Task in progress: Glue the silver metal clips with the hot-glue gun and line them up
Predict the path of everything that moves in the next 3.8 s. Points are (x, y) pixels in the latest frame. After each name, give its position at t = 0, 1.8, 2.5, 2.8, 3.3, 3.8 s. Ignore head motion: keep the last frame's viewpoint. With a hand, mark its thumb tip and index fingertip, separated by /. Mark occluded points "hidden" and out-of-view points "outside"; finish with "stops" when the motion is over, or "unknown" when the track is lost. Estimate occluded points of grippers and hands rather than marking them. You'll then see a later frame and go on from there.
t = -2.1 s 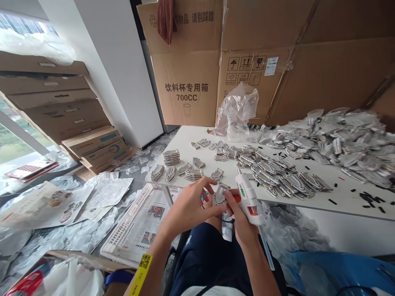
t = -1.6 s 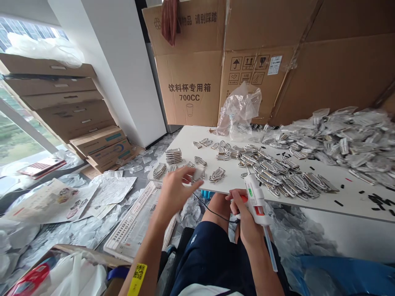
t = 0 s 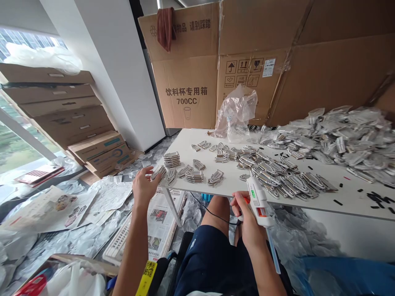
white hot-glue gun: (258, 200) (254, 200) (284, 207) (283, 204) (264, 199) (244, 205)
silver metal clip: hidden hidden hidden (249, 181) (236, 186) (209, 174)
right hand: (238, 191)/(234, 196) (234, 192)/(231, 196) (269, 191)/(260, 198) (262, 189)/(259, 196) (245, 189)/(243, 192) (229, 198)/(226, 208)

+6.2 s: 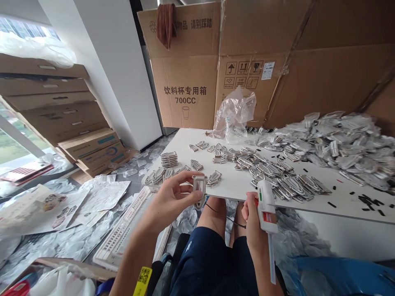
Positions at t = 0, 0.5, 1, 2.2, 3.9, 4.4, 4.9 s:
white hot-glue gun: (267, 206) hidden hidden (229, 219) (254, 215) (257, 208) hidden
silver metal clip: (199, 186) (209, 187) (208, 180) (210, 183) (224, 200) (230, 193) (228, 193)
left hand: (206, 191)/(205, 178) (211, 184)/(205, 182) (211, 182)/(207, 174) (214, 189)/(206, 185) (227, 206)/(217, 200) (223, 196)/(218, 193) (228, 205)/(230, 193)

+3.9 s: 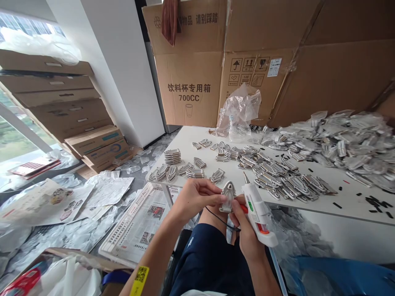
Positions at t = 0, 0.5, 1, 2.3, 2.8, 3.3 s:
white hot-glue gun: (257, 212) (261, 205) hidden (287, 213) (288, 212) (296, 214)
silver metal clip: (227, 197) (233, 191) (231, 190) (235, 179) stops
left hand: (230, 203)/(220, 196) (226, 193)/(222, 190) (231, 202)/(233, 191) (259, 177)/(266, 178) (245, 187)/(250, 183) (237, 207)/(241, 209)
right hand: (233, 200)/(230, 205) (238, 194)/(235, 197) unknown

